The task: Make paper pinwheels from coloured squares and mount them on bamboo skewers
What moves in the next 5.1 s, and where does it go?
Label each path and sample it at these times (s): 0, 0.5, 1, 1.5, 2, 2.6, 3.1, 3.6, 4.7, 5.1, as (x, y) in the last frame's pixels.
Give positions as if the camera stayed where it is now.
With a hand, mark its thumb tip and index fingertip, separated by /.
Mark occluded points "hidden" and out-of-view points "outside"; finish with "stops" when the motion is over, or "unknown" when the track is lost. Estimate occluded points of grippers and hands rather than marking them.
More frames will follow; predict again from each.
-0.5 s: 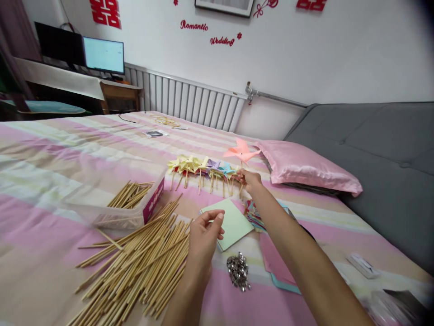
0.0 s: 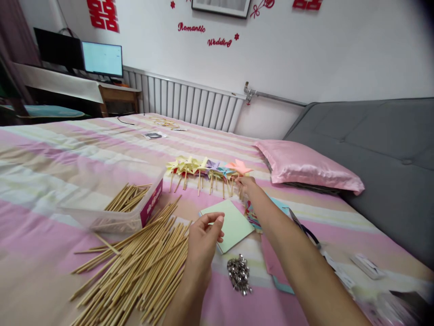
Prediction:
pink paper square: (273, 259) (273, 259) (273, 259) (272, 251) (272, 252) (262, 251) (251, 251) (252, 255) (237, 232) (248, 241)
left hand: (226, 217)/(225, 217) (224, 215)/(222, 214) (246, 225)/(239, 223) (260, 237)/(255, 235) (260, 237)/(253, 236) (253, 219)/(282, 244) (275, 243)/(270, 233) (280, 248)/(273, 239) (258, 229)/(254, 226) (270, 233)/(266, 228)
right hand: (237, 166)/(238, 166) (241, 188)/(242, 182) (298, 264)/(289, 247) (280, 269)/(280, 247) (293, 259)/(286, 258) (297, 256)/(295, 251) (297, 265)/(294, 258) (301, 276)/(296, 272) (298, 256)/(291, 241) (288, 265)/(278, 256)

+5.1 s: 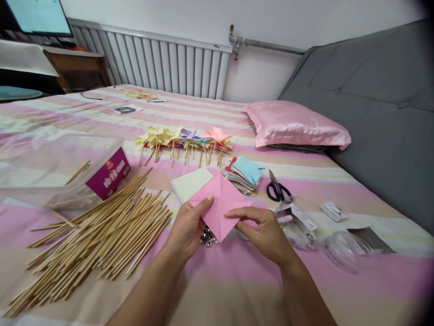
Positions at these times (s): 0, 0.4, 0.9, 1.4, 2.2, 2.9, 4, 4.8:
pink paper square: (220, 206) (224, 213) (227, 216) (229, 218) (229, 220) (227, 215) (229, 216) (215, 204)
left hand: (215, 194)/(218, 190) (220, 203)/(222, 213) (228, 210)/(227, 217) (229, 217)/(233, 215) (233, 223)/(232, 215) (232, 213)/(229, 205) (234, 214)/(231, 204) (215, 201)/(215, 198)
right hand: (234, 222)/(225, 215) (237, 226)/(235, 230) (238, 216)/(243, 223) (238, 216)/(246, 224) (236, 216)/(242, 225) (232, 214)/(241, 195) (235, 210)/(243, 189) (225, 228)/(216, 221)

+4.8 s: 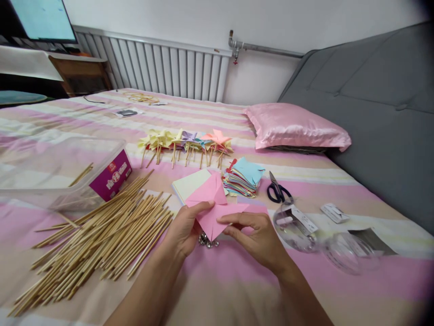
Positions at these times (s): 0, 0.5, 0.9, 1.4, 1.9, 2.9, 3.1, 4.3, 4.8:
pink paper square: (216, 205) (219, 204) (223, 205) (225, 205) (225, 206) (235, 222) stops
left hand: (215, 202)/(216, 199) (222, 202)/(222, 201) (226, 205)/(226, 202) (228, 206)/(229, 202) (228, 204)/(231, 205) (235, 213)/(239, 223) (239, 220)/(241, 221) (235, 224)/(238, 224) (237, 225)/(237, 226)
right hand: (225, 229)/(217, 221) (226, 217)/(226, 220) (230, 211)/(233, 216) (231, 210)/(235, 217) (230, 210)/(247, 204) (243, 216)/(243, 193) (241, 219)/(241, 194) (238, 221)/(241, 194) (237, 222)/(240, 195)

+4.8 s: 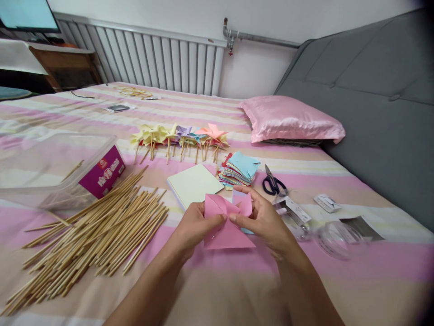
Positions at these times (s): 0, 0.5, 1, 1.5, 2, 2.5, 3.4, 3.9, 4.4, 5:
pink paper square: (228, 218) (228, 217) (207, 196) (209, 199) (211, 198) (214, 196) (220, 196) (218, 198) (225, 201) (227, 223)
left hand: (230, 218)/(230, 219) (233, 215)/(231, 215) (210, 194)/(207, 196) (211, 195)/(210, 195) (212, 196)/(209, 201) (214, 197)/(213, 204) (223, 201)/(222, 207) (217, 196)/(218, 207) (226, 205)/(224, 213) (232, 226)/(222, 231)
right hand: (230, 215)/(233, 189) (228, 212)/(233, 188) (247, 200)/(251, 188) (218, 223)/(212, 216) (217, 213)/(215, 214) (222, 204)/(222, 209) (224, 202)/(227, 209) (225, 204)/(242, 197) (229, 201)/(241, 185) (229, 223)/(231, 195)

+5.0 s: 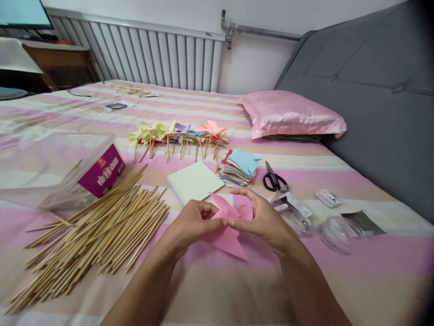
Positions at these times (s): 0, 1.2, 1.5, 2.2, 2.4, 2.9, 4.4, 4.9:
pink paper square: (228, 220) (208, 198) (209, 196) (216, 196) (217, 195) (217, 194) (198, 184) (210, 191)
small silver pin: hidden hidden hidden hidden hidden hidden (209, 230) (219, 214)
left hand: (233, 223)/(223, 228) (208, 194)/(204, 198) (210, 195)/(206, 201) (217, 196)/(217, 204) (218, 198)/(218, 205) (216, 198)/(217, 206) (199, 189)/(197, 194) (211, 194)/(208, 203)
right hand: (230, 220)/(231, 192) (209, 224)/(201, 219) (210, 218)/(207, 217) (220, 204)/(221, 210) (221, 203)/(222, 210) (219, 203)/(222, 217) (211, 229)/(209, 230) (223, 214)/(223, 214)

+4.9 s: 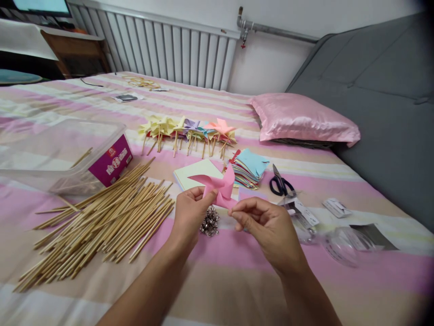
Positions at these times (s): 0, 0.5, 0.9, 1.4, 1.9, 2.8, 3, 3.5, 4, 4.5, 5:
pink paper square: (219, 188) (231, 195) (232, 196) (234, 197) (236, 198) (238, 199) (237, 198) (238, 200) (239, 199) (239, 199) (241, 203)
small silver pin: (229, 212) (230, 203) (232, 204) (234, 202) (232, 205) hidden hidden hidden hidden hidden hidden
left hand: (220, 192)/(216, 201) (235, 201)/(231, 211) (236, 200)/(225, 213) (238, 199)/(219, 214) (236, 199)/(225, 213) (237, 201)/(234, 212) (238, 201)/(232, 214) (239, 202)/(232, 212) (241, 202)/(231, 210) (240, 202)/(237, 213) (241, 209)/(240, 204)
right hand: (233, 213)/(233, 213) (235, 206)/(232, 204) (237, 204)/(234, 204) (239, 203)/(238, 202) (235, 203)/(236, 207) (238, 203)/(250, 187) (237, 203)/(242, 182) (236, 204)/(234, 198) (238, 202)/(236, 200) (239, 202)/(237, 197) (237, 206)/(234, 200)

